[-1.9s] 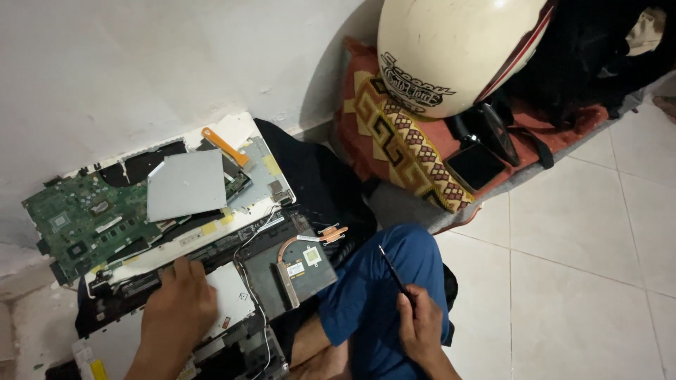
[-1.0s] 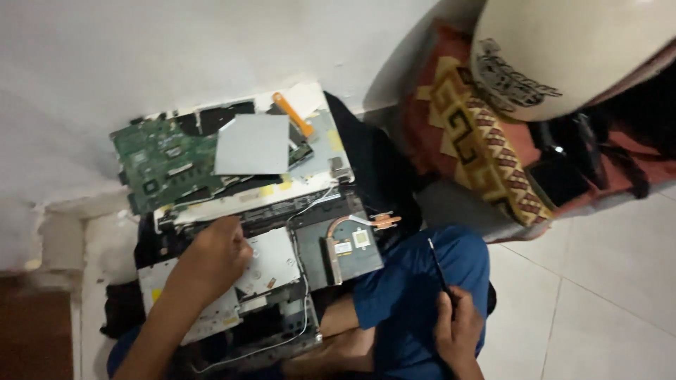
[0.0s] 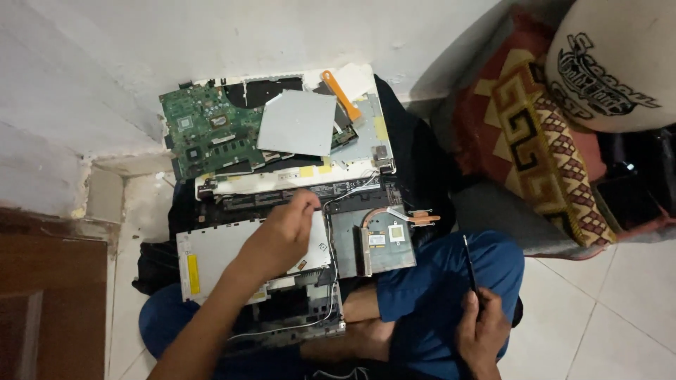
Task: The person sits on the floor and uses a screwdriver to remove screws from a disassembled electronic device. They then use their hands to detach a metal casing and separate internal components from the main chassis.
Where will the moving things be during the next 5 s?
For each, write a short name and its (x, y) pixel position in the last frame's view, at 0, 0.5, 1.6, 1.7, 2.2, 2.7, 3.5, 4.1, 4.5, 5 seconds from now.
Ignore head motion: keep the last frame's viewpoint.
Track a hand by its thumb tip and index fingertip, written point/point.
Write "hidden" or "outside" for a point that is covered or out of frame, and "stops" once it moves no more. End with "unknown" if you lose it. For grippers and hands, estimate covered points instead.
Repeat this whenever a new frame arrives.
black tweezers: (471, 269) (469, 270) (465, 269) (465, 269) (463, 269) (462, 270) (460, 274) (467, 264) (453, 236) (472, 247)
left hand: (312, 209)/(319, 215) (345, 229)/(346, 216) (333, 237)/(332, 231) (338, 240)/(337, 231) (331, 227)/(338, 235) (338, 231)/(345, 227) (291, 299)/(272, 225) (324, 289)/(301, 215) (341, 266)/(318, 209) (337, 258)/(325, 213)
right hand: (474, 297)/(476, 290) (472, 297)/(476, 291) (471, 297)/(475, 292) (471, 297)/(475, 290) (469, 297)/(474, 291) (468, 298)/(473, 291) (466, 301)/(469, 295) (477, 297)/(481, 287) (475, 265)/(477, 252) (489, 274)/(487, 267)

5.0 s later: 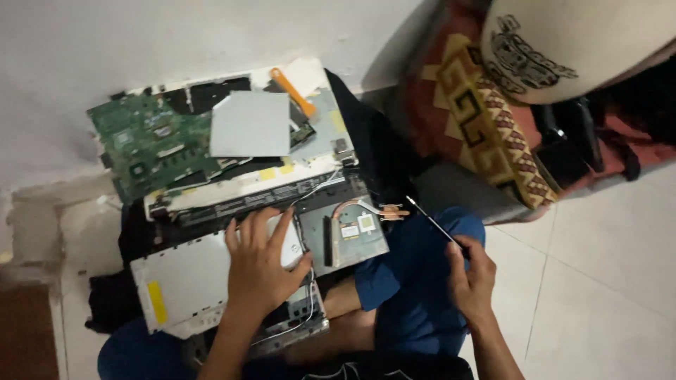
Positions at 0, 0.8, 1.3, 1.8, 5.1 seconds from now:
black tweezers: (435, 224) (491, 294) (496, 290) (495, 290) (548, 258)
left hand: (309, 255)/(290, 212) (299, 245)/(288, 214) (298, 246)/(287, 215) (298, 247)/(284, 217) (459, 318)/(446, 246)
right hand: (453, 247)/(451, 241) (498, 315)/(492, 313) (497, 304)/(497, 303) (491, 308)/(494, 311) unknown

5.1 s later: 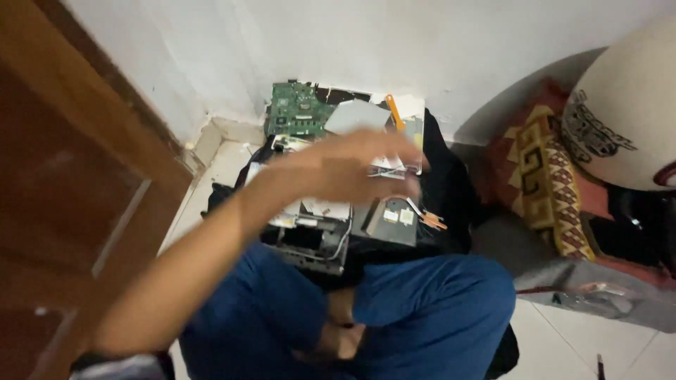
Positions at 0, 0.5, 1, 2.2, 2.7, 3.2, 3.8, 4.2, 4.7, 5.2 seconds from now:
black and white screwdriver: hidden hidden (407, 202) (340, 180) (340, 178) (334, 177) (319, 179) (303, 180) (316, 178) (310, 173)

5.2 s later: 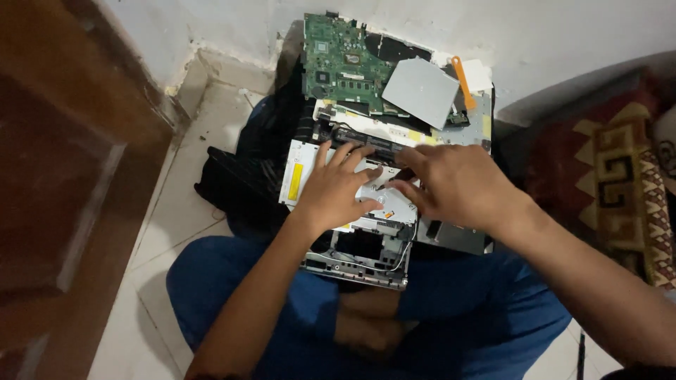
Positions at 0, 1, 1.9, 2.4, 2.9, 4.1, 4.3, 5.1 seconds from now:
black and white screwdriver: (401, 176) (423, 174) (495, 201) (507, 204) (635, 344) hidden hidden (406, 53)
left hand: (379, 205)/(376, 178) (381, 205)/(379, 175) (442, 204)/(431, 205) (441, 206)/(435, 206) (432, 212)/(425, 209) (385, 174)/(380, 167) (354, 180)/(353, 161) (357, 207)/(352, 178)
right hand: (404, 182)/(404, 166) (429, 183)/(423, 163) (494, 211)/(498, 192) (506, 212)/(511, 193) (642, 364)/(625, 353) unknown

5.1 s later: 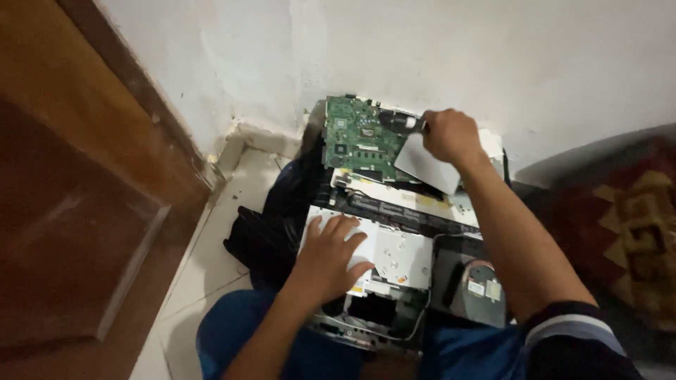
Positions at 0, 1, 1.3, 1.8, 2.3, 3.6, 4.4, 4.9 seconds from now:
black and white screwdriver: (416, 125) (491, 203) (480, 224) (430, 227) (428, 226) (409, 214) stops
left hand: (368, 266)/(363, 238) (387, 253)/(381, 222) (391, 257)/(387, 225) stops
right hand: (429, 133)/(426, 127) (497, 214)/(494, 194) (484, 227)/(493, 214) (431, 230)/(444, 220) (431, 227)/(443, 219) (411, 223)/(408, 202) (414, 225)/(408, 206) (408, 225)/(411, 210)

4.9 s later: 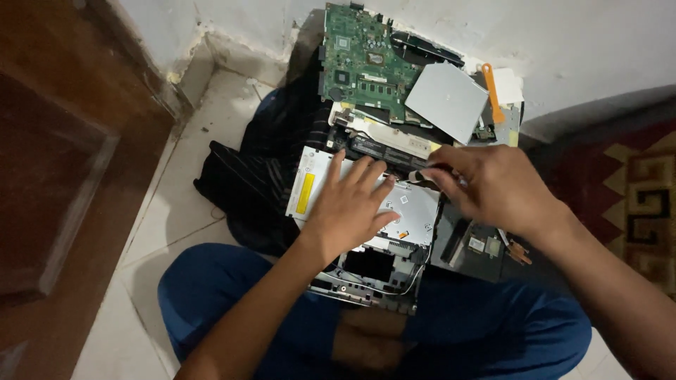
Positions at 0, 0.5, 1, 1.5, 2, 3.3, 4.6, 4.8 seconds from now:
black and white screwdriver: (428, 174) (430, 172) (434, 170) (440, 176) (446, 178) (449, 180) (506, 203) (494, 183)
left hand: (399, 216)/(393, 179) (395, 217)/(389, 183) (395, 216)/(391, 182) (398, 212)/(393, 175) (397, 212)/(391, 175) (398, 213)/(393, 176) (399, 209)/(394, 183) (396, 253)/(394, 191)
right hand: (427, 182)/(431, 164) (426, 181)/(429, 160) (436, 182)/(432, 157) (439, 187)/(453, 168) (450, 188)/(465, 161) (454, 178)/(463, 174) (502, 207)/(517, 199) (490, 189)/(507, 180)

